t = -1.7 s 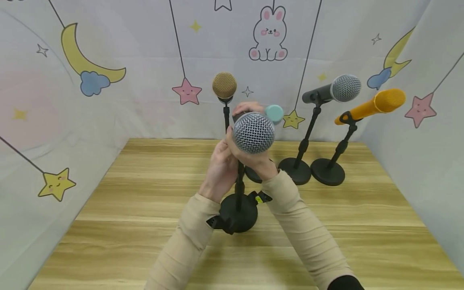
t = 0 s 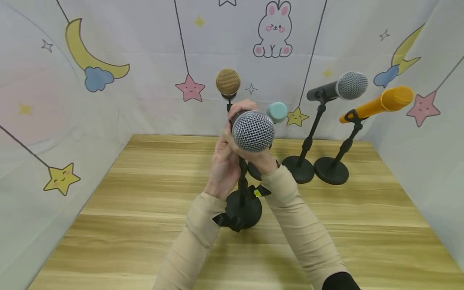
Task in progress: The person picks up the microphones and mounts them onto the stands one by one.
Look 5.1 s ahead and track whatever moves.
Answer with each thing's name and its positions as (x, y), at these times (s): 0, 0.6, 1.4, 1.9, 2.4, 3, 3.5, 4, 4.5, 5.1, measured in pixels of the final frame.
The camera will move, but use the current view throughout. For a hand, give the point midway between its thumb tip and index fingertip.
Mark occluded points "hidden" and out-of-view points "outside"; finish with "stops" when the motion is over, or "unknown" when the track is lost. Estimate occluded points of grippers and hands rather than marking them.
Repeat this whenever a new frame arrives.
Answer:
black microphone with silver mesh head: (250, 129) (256, 133) (258, 137) (258, 143) (260, 133) stops
left hand: (233, 128) (249, 164) (252, 185) (252, 186) (252, 186) (253, 185) (252, 186) (252, 187) (252, 187) (250, 200)
right hand: (225, 119) (231, 120) (233, 122) (230, 119) (230, 118) (229, 128) (230, 128) (239, 128) (239, 129) (254, 147)

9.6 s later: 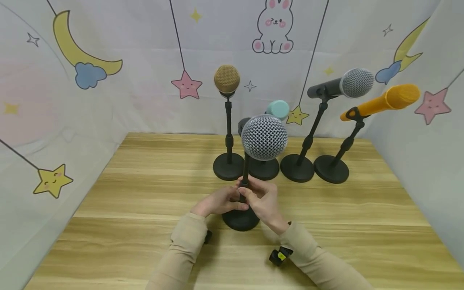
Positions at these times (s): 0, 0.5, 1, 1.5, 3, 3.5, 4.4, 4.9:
black microphone with silver mesh head: (260, 135) (258, 135) (256, 135) (257, 135) (259, 136) (252, 170) stops
black microphone stand with round base: (243, 195) (243, 195) (244, 196) (244, 195) (244, 196) (244, 211) stops
left hand: (240, 206) (245, 203) (249, 201) (251, 201) (252, 193) (246, 197) stops

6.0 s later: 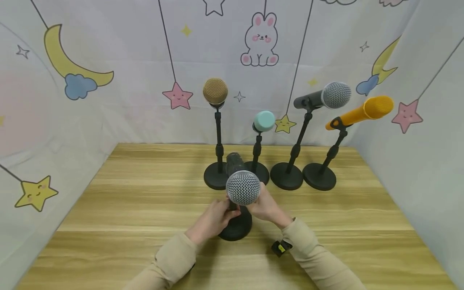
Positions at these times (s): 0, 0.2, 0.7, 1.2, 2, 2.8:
black microphone with silver mesh head: (241, 180) (241, 179) (241, 179) (229, 179) (182, 166) hidden
black microphone stand with round base: (234, 220) (235, 220) (234, 220) (226, 219) (195, 205) hidden
left hand: (235, 210) (235, 210) (234, 211) (227, 212) (198, 202) unknown

